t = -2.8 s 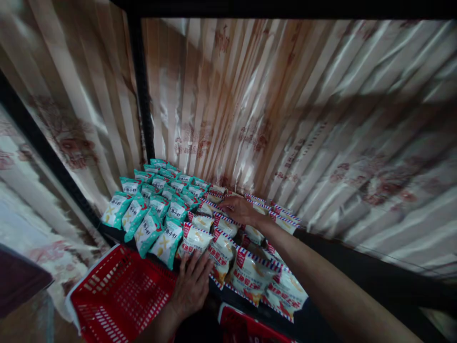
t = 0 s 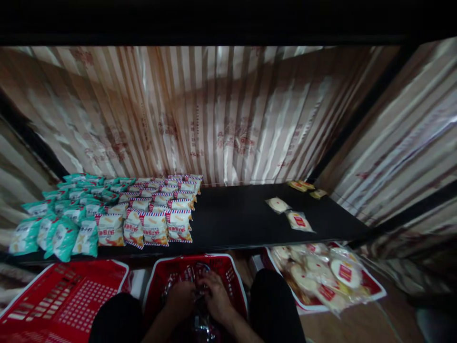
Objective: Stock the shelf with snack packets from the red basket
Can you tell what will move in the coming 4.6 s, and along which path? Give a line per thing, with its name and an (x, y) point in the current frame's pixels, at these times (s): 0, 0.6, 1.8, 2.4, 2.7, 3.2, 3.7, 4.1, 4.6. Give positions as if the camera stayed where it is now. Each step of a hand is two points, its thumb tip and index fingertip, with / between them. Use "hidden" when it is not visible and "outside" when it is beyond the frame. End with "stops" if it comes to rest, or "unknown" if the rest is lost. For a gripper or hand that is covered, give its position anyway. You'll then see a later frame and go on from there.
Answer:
red and silver snack packet: (199, 288) (205, 284) (231, 227) (222, 207) (218, 196) stops
left hand: (193, 296)/(200, 298) (197, 263)/(199, 268) (227, 215)/(228, 220) (221, 205)/(217, 204) (216, 204)/(216, 197) (210, 207)/(212, 200) (205, 204)/(203, 197) stops
right hand: (209, 299)/(198, 284) (214, 297)/(206, 282) (240, 229)/(238, 224) (231, 209)/(233, 212) (225, 198)/(225, 199) (223, 194)/(224, 190) (199, 183)/(198, 180) stops

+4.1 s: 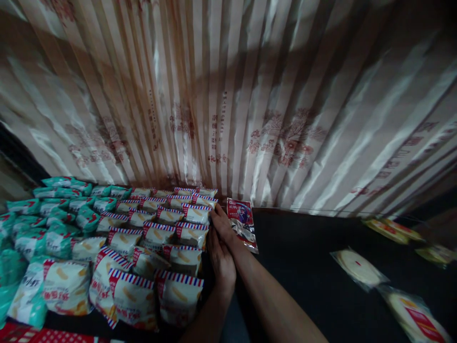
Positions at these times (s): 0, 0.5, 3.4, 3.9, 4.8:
left hand: (219, 242)/(217, 228) (219, 243)/(218, 228) outside outside unknown
right hand: (209, 207)/(207, 203) (210, 206)/(210, 201) outside outside unknown

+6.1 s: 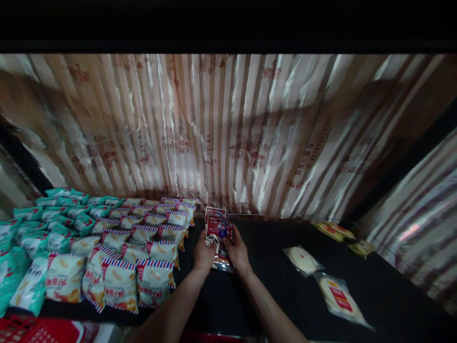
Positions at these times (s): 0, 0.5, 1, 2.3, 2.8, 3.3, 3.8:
red and silver snack packet: (221, 243) (215, 237) (213, 236) (208, 231) (207, 231) (206, 229) (205, 224)
left hand: (211, 244)/(204, 231) (209, 239)/(207, 232) (209, 241)/(208, 234) (203, 236)/(204, 230) stops
right hand: (225, 239)/(231, 226) (221, 234)/(219, 228) (222, 231)/(221, 226) (216, 228)/(214, 221) (214, 229)/(214, 224) (213, 229)/(212, 223) (211, 229)/(211, 222)

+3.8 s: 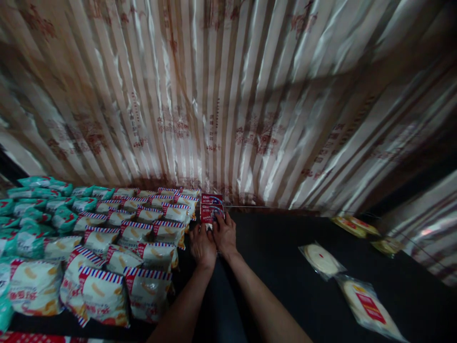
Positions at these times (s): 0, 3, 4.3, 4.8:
red and silver snack packet: (212, 221) (211, 212) stops
left hand: (207, 233)/(205, 225) outside outside outside
right hand: (217, 223)/(216, 215) outside outside outside

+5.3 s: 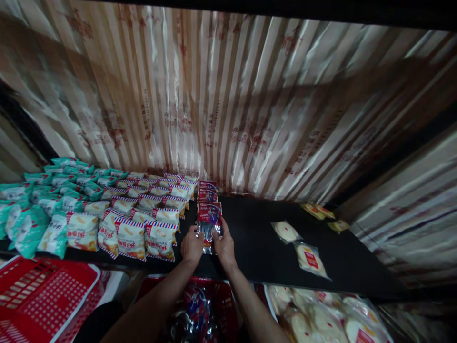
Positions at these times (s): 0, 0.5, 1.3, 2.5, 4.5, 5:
red and silver snack packet: (208, 227) (208, 222) (208, 220) (207, 215) (207, 210) (207, 210)
left hand: (200, 232)/(198, 229) (200, 227)/(198, 223) (207, 229)/(210, 222) (206, 228)/(210, 221) (172, 306)/(176, 307) (165, 308)/(172, 306)
right hand: (215, 230)/(222, 218) (214, 225)/(216, 217) (214, 224)/(214, 215) (214, 218)/(211, 211) (189, 312)/(194, 301) outside/(191, 336)

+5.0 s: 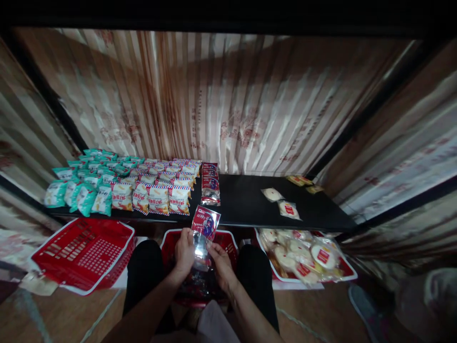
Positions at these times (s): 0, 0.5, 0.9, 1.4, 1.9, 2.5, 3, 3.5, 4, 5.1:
red and silver snack packet: (203, 236) (210, 232) (211, 222) (212, 207) (212, 208) (212, 206) (213, 205) (214, 209) (213, 206) (211, 207)
left hand: (189, 234)/(193, 235) (199, 232)/(200, 233) (202, 222)/(200, 213) (204, 206)/(207, 202) (205, 207)/(208, 204) (212, 204)/(213, 199) (214, 207)/(216, 200) stops
right hand: (208, 245)/(207, 247) (218, 235)/(217, 239) (220, 219)/(220, 224) (221, 204)/(220, 201) (221, 205)/(219, 204) (221, 205)/(219, 204) (221, 201)/(218, 199) (209, 192)/(207, 188) (217, 190)/(214, 185) (213, 255)/(206, 251)

